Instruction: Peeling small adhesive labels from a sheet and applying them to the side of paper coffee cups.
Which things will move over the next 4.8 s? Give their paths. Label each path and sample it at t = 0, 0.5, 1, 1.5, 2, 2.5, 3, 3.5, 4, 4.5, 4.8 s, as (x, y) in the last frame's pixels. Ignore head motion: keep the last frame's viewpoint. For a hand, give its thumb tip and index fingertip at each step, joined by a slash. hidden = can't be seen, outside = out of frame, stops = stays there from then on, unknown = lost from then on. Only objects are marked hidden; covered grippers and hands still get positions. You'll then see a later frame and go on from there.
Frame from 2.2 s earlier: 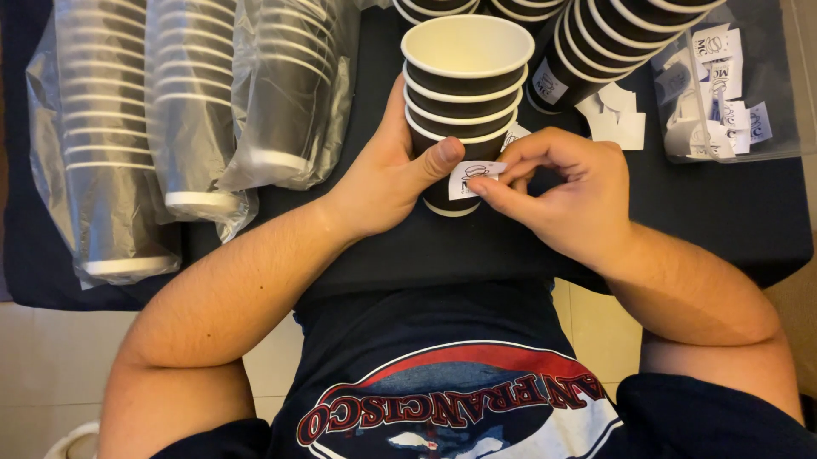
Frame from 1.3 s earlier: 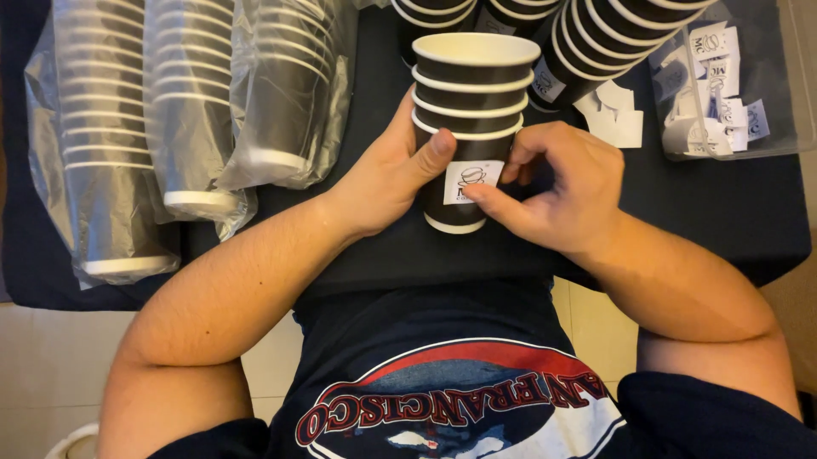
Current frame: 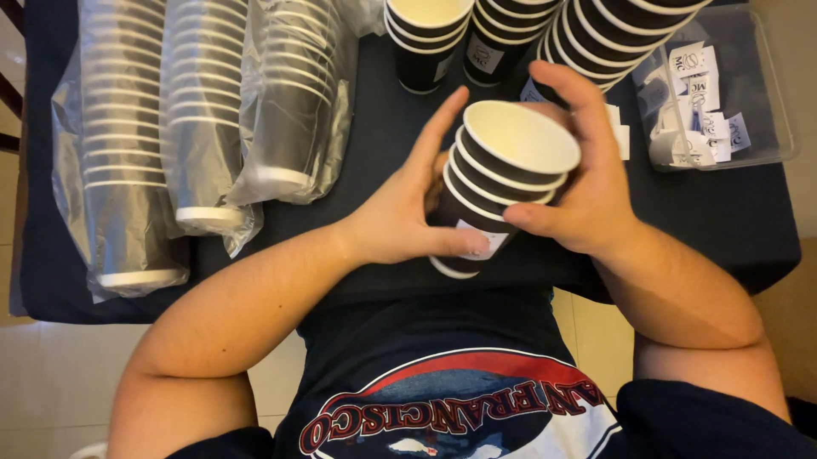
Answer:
black paper cup: (475, 227) (483, 224) (396, 42) (412, 22) (428, 1) (428, 1) (428, 1) (428, 1) hidden hidden hidden
stack of three black paper cups: (513, 156) (574, 177) (700, 150) (491, 132) (458, 126) (428, 92) (447, 93) (441, 94) stops
white logo label: (477, 241) (485, 254) (440, 76) hidden hidden hidden hidden hidden hidden hidden hidden
white logo label: hidden (492, 144) (492, 144) (492, 144) (492, 144) (492, 144) (508, 142) (507, 124) (476, 188) (464, 186) (459, 174)
left hand: (483, 246)/(459, 94) (446, 289)/(481, 252) (457, 114)/(366, 9) unknown
right hand: (510, 215)/(542, 68) (595, 218)/(612, 78) (772, 220)/(786, 64) (469, 192)/(512, 76) (438, 179)/(509, 50) (467, 176)/(473, 113) (519, 134)/(510, 129) (527, 122)/(508, 111) (502, 174)/(486, 152) (503, 190)/(493, 166) (500, 188)/(492, 165)

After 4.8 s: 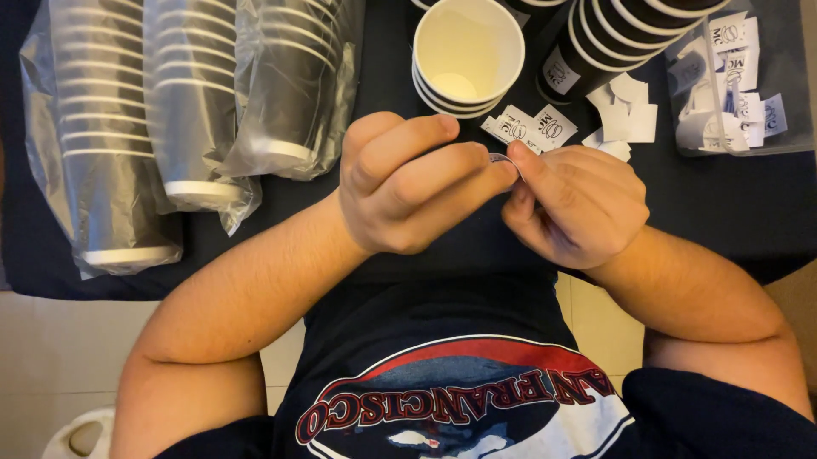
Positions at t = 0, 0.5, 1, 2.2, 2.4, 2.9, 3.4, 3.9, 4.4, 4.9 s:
white logo label: (502, 162) (494, 159) (493, 160) hidden hidden (502, 183) (506, 196) (511, 195) (514, 194) (517, 190)
left hand: (489, 169)/(509, 165) (487, 167)/(506, 170) (488, 162)/(502, 169) (487, 172)/(503, 167) (488, 174)/(502, 165) (478, 188)/(495, 180) (468, 202)/(493, 198) (483, 187)/(503, 174) (479, 181)/(500, 181) (502, 207)/(501, 187)
right hand: (522, 173)/(517, 147) (517, 178)/(510, 150) (517, 179)/(508, 153) (503, 198)/(503, 167) (502, 198)/(501, 165) (507, 198)/(500, 172) (504, 211)/(497, 183) (508, 193)/(497, 173) (526, 199)/(502, 180) (515, 204)/(507, 183)

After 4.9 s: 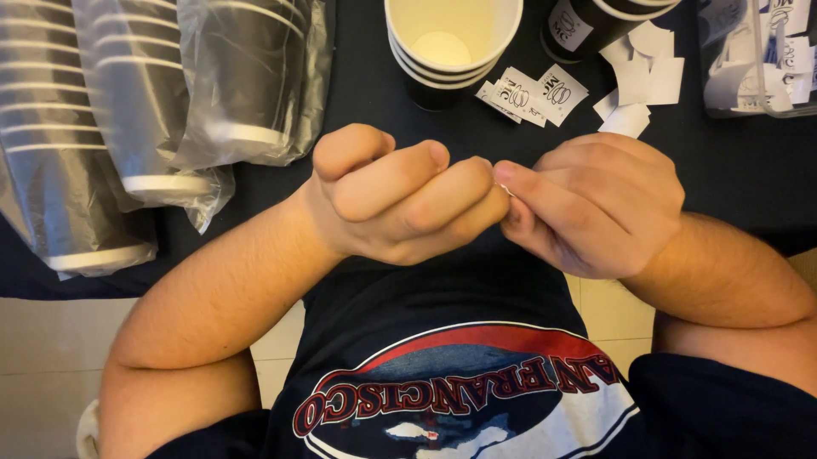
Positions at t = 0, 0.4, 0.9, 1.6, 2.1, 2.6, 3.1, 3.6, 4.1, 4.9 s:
white logo label: (507, 191) (500, 186) (503, 195) (504, 188) (502, 190) (500, 202) (507, 229) (520, 206) (505, 199) (503, 202)
left hand: (493, 204)/(493, 177) (478, 197)/(489, 181) (457, 194)/(485, 186) (469, 206)/(491, 181) (471, 208)/(493, 186) (467, 207)/(489, 202) (465, 214)/(492, 219) (471, 192)/(498, 188) (467, 164)/(487, 173) (477, 165)/(492, 167)
right hand: (510, 194)/(502, 169) (505, 192)/(499, 164) (521, 201)/(497, 167) (516, 198)/(501, 165) (515, 202)/(500, 168) (513, 213)/(498, 177) (528, 232)/(499, 196) (518, 202)/(505, 175) (506, 200)/(503, 167) (504, 199)/(500, 171)

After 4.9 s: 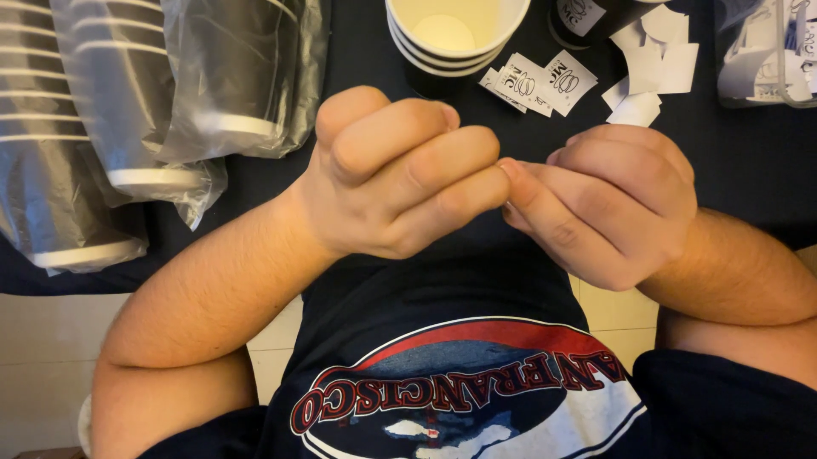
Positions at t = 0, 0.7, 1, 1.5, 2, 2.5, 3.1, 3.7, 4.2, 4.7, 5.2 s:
white logo label: (509, 199) (507, 201) (510, 200) (510, 206) (514, 200) (529, 160) (534, 162) (529, 162) (510, 165) (515, 167) (521, 169)
left hand: (483, 160)/(498, 162) (472, 190)/(488, 198) (469, 193)/(491, 194) (456, 201)/(498, 200) (470, 200)/(491, 198) (491, 152)/(502, 143) (498, 147)/(492, 150) (495, 144)/(489, 150) (495, 153)/(492, 157) (499, 158)/(499, 162) (498, 162)/(501, 165)
right hand: (510, 195)/(506, 166) (511, 209)/(507, 173) (515, 209)/(507, 175) (510, 211)/(510, 180) (520, 202)/(510, 170) (526, 140)/(515, 139) (514, 139)/(518, 132) (515, 143)/(516, 134) (517, 149)/(519, 140) (519, 152)/(521, 141) (525, 159)/(524, 143)

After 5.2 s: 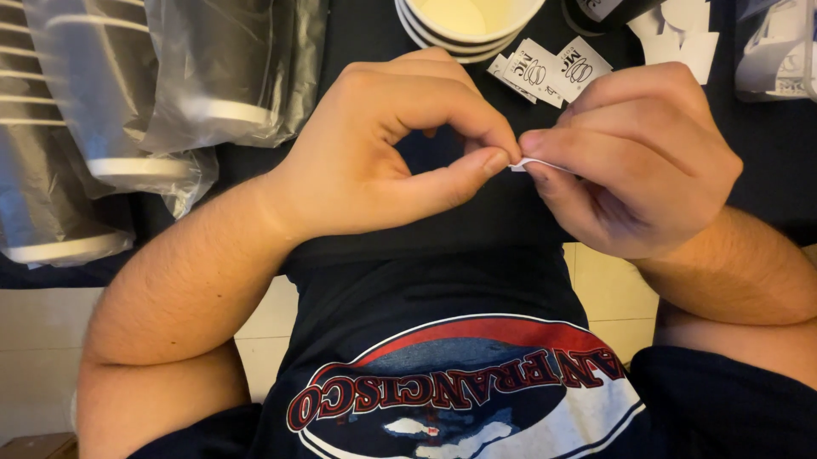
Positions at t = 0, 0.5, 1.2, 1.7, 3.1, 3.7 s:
left hand: (507, 157)/(510, 160) (513, 166)/(515, 162) (508, 144)/(503, 152) (505, 149)/(483, 135) (513, 155)/(509, 154) (513, 152)/(504, 158)
right hand: (535, 153)/(534, 136) (538, 155)/(537, 138) (530, 141)/(530, 127) (520, 146)/(527, 121) (541, 147)/(534, 129) (536, 149)/(532, 133)

